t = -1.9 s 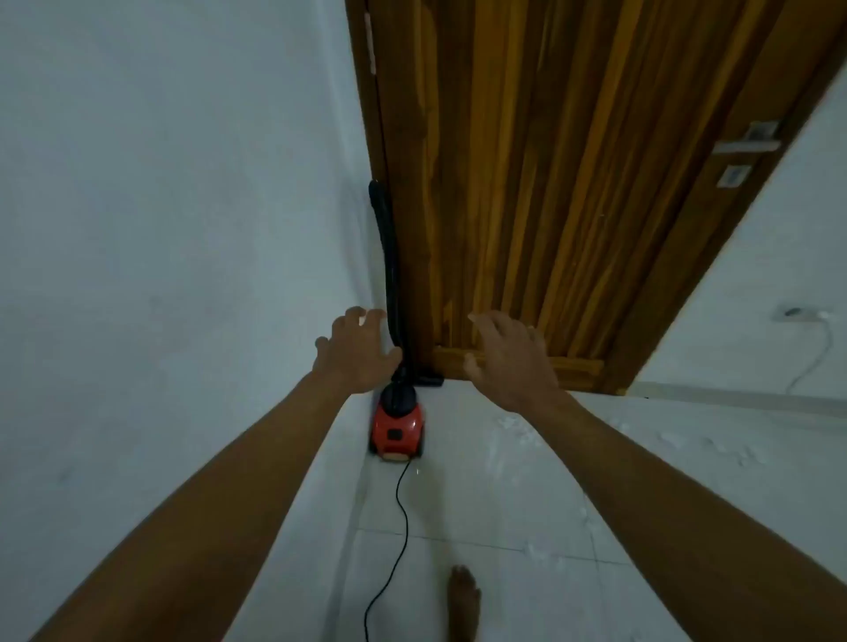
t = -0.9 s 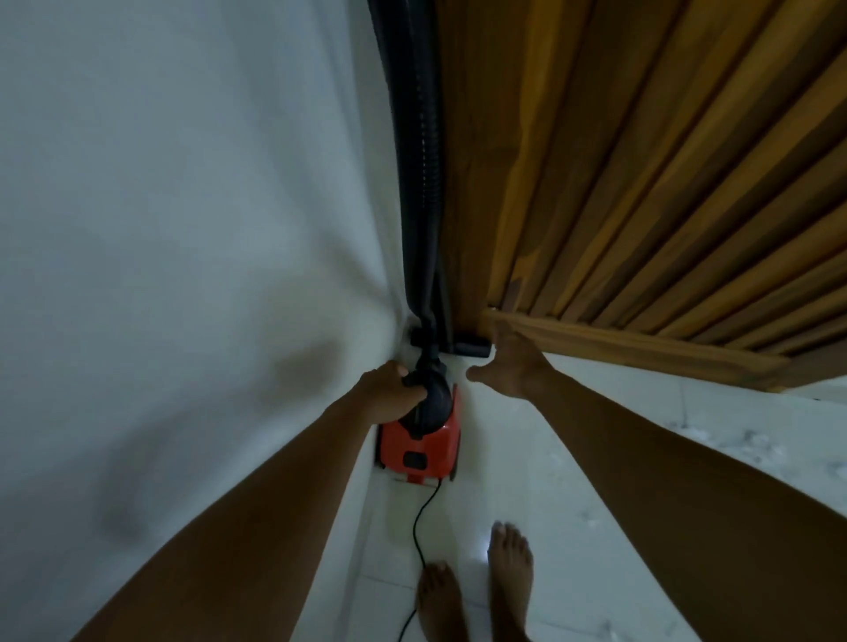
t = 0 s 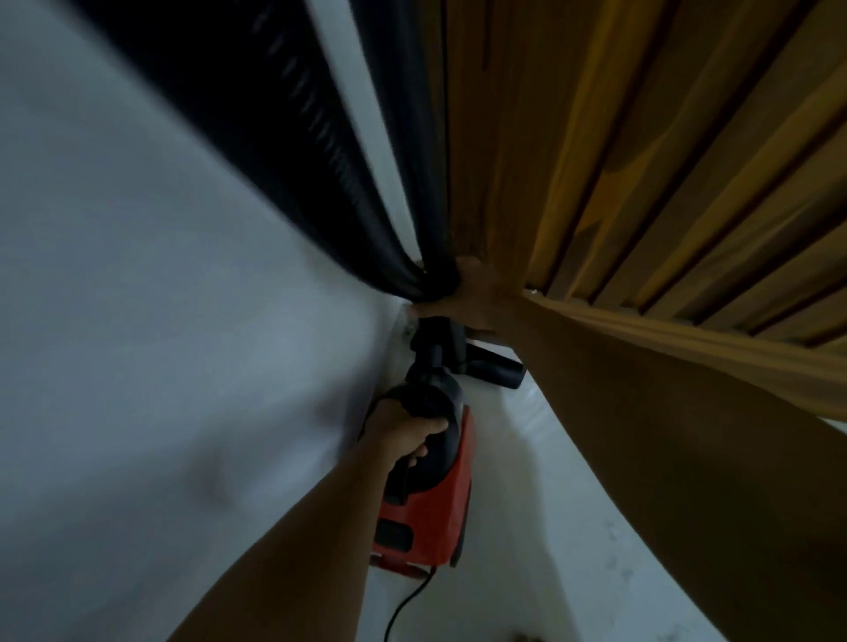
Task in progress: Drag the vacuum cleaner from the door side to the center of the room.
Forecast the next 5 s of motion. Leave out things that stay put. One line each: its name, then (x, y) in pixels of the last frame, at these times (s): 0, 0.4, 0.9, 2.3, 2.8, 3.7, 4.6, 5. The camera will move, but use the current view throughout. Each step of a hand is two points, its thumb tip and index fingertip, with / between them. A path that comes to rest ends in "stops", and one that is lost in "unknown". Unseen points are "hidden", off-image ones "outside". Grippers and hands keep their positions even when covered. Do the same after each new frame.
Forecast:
red and black canister vacuum cleaner: (423, 470) (427, 526) hidden hidden hidden hidden hidden hidden
black vacuum wand with hose and floor nozzle: (431, 232) (493, 170) hidden hidden hidden hidden hidden hidden
left hand: (443, 424)/(430, 426) (472, 475)/(434, 450) unknown
right hand: (402, 313)/(423, 277) (455, 289)/(475, 252) unknown

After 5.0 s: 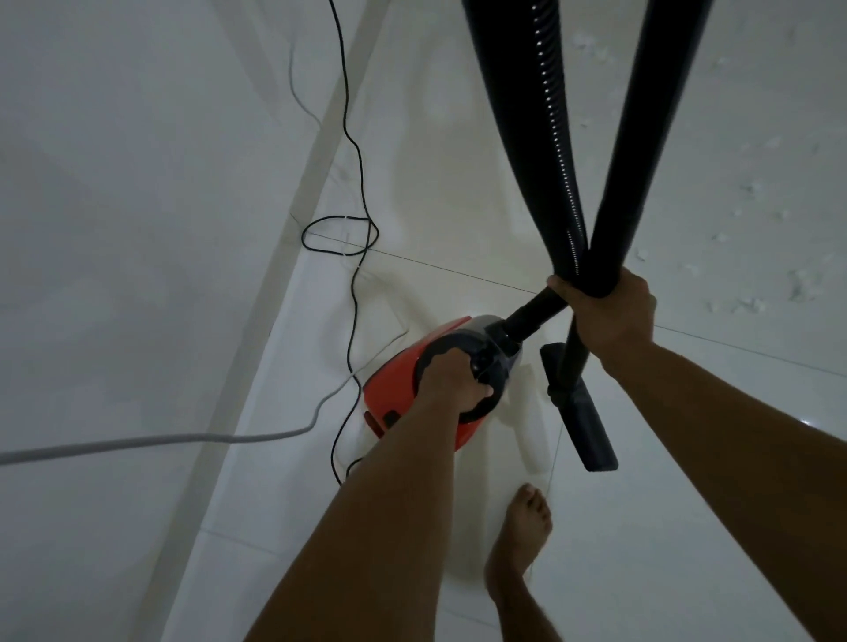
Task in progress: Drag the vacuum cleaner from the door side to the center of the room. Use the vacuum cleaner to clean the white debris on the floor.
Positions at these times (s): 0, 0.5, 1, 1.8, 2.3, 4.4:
red and black canister vacuum cleaner: (439, 381) (507, 413) (496, 416) (487, 445) stops
black vacuum wand with hose and floor nozzle: (611, 238) (614, 291) (572, 298) (565, 318) (560, 314) outside
left hand: (492, 387)/(470, 371) (516, 407)/(495, 386) (498, 409)/(478, 394) (442, 450)/(462, 385) (440, 454)/(461, 384) (694, 274)/(683, 279)
right hand: (552, 275)/(582, 273) (568, 319)/(588, 315) (538, 326)/(556, 318) (534, 335)/(550, 318) (531, 324)/(546, 315) outside

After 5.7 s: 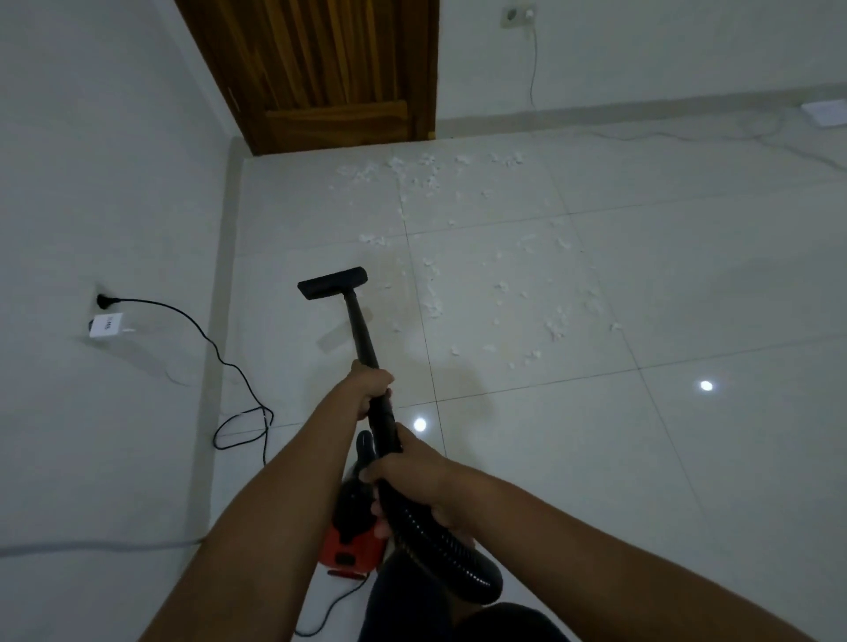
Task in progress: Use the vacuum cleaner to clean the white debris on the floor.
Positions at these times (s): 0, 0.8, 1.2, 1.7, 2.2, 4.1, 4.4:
black vacuum wand with hose and floor nozzle: (371, 368) (378, 404) (349, 400) (351, 404) (362, 435) (377, 448) (385, 457)
left hand: (392, 383)/(375, 374) (395, 422)/(386, 399) (368, 413)/(355, 395) (369, 411)/(366, 407) (375, 432)/(362, 420) (394, 467)/(375, 443) (403, 485)/(382, 459)
right hand: (357, 474)/(377, 429) (357, 497)/(369, 440) (320, 462)/(340, 427) (332, 460)/(337, 444) (357, 495)/(354, 477) (371, 523)/(372, 508) (369, 543)/(389, 524)

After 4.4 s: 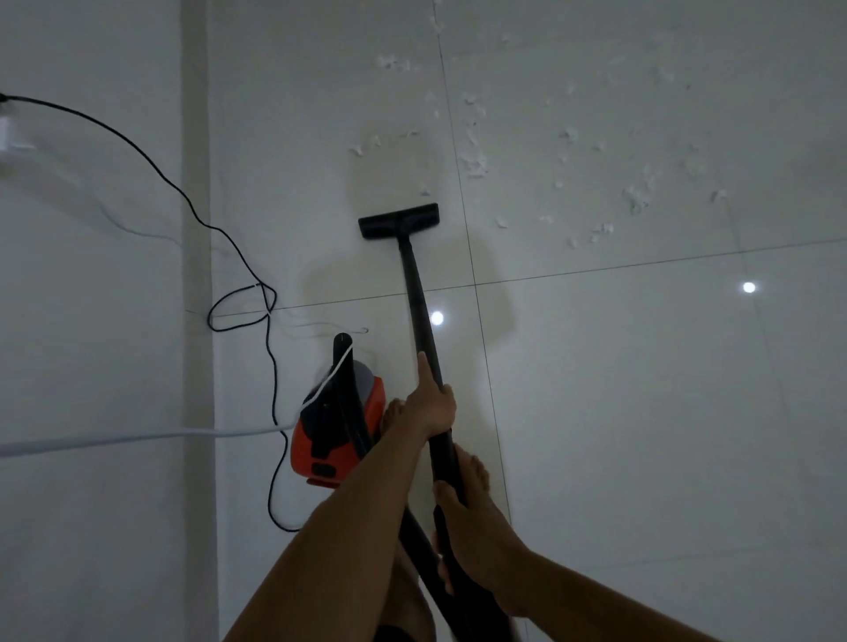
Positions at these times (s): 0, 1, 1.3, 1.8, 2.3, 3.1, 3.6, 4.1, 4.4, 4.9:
black vacuum wand with hose and floor nozzle: (426, 347) (431, 410) (429, 413) (438, 400) (431, 365) (419, 314) (406, 283) (407, 302) (402, 287) (384, 240)
left hand: (449, 385)/(419, 349) (445, 425)/(419, 388) (444, 432)/(419, 397) (454, 422)/(427, 386) (447, 388)/(422, 355) (437, 343)/(411, 313) (423, 313)/(397, 284) (426, 329)/(399, 299) (423, 319)/(395, 292) (406, 277)/(380, 252)
right hand: (410, 469)/(434, 437) (437, 518)/(438, 485) (433, 525)/(438, 489) (449, 513)/(452, 477) (437, 471)/(443, 438) (426, 416)/(428, 386) (410, 375)/(413, 351) (416, 395)/(417, 370) (410, 383)/(414, 358) (393, 330)/(396, 308)

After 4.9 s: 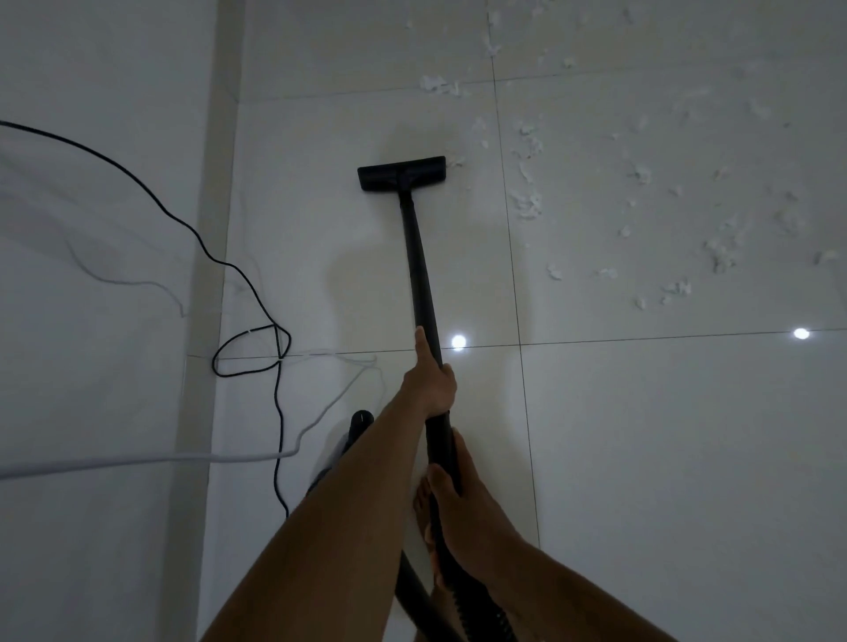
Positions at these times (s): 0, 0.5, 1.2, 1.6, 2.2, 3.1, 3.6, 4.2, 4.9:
black vacuum wand with hose and floor nozzle: (425, 318) (402, 249) (390, 165) (393, 127) (388, 69) (353, 9) (368, 14) (369, 33) (367, 32)
left hand: (449, 362)/(417, 325) (426, 298)/(398, 263) (414, 220)/(387, 187) (414, 180)/(387, 150) (411, 121)/(385, 96) (370, 64)/(353, 39) (389, 71)/(369, 51) (385, 72)/(366, 68) (382, 71)/(365, 65)
right hand: (432, 458)/(437, 417) (402, 360)/(419, 332) (397, 243)/(406, 239) (391, 211)/(407, 201) (386, 134)/(394, 134) (332, 60)/(349, 62) (330, 70)/(362, 52) (350, 82)/(372, 78) (339, 86)/(372, 84)

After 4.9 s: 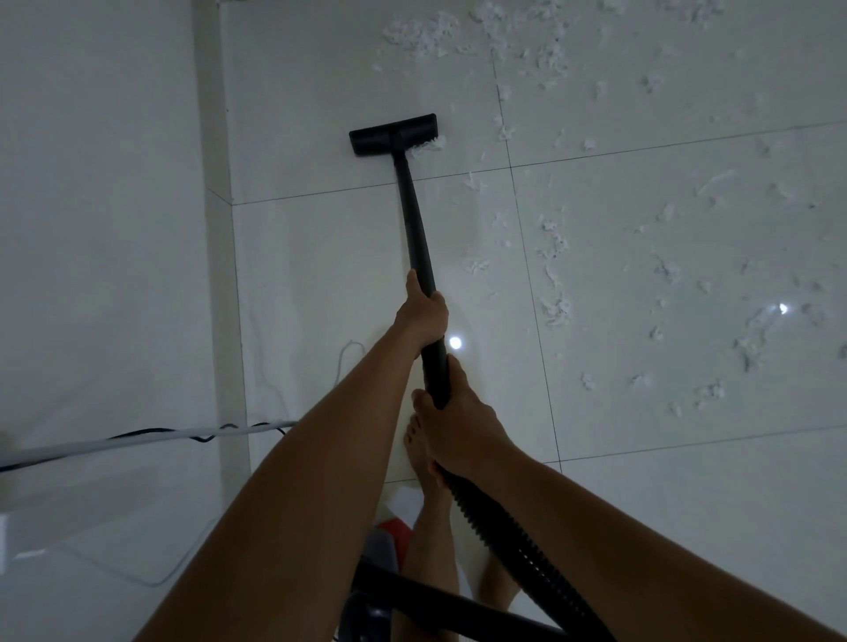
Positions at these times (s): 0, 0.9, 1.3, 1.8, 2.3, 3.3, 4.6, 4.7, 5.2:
black vacuum wand with hose and floor nozzle: (422, 270) (428, 272) (428, 270) (420, 242) (406, 190) (414, 134) (408, 62) (410, 62) (406, 56)
left hand: (436, 293)/(410, 270) (444, 296)/(416, 273) (449, 293)/(418, 269) (439, 273)/(411, 246) (427, 231)/(401, 206) (434, 177)/(405, 153) (428, 110)/(401, 89) stops
right hand: (415, 385)/(440, 347) (431, 389)/(447, 354) (430, 376)/(453, 334) (422, 346)/(440, 304) (408, 295)/(427, 265) (416, 228)/(432, 199) (410, 147)/(426, 125) (413, 148)/(428, 128) (412, 134)/(426, 111)

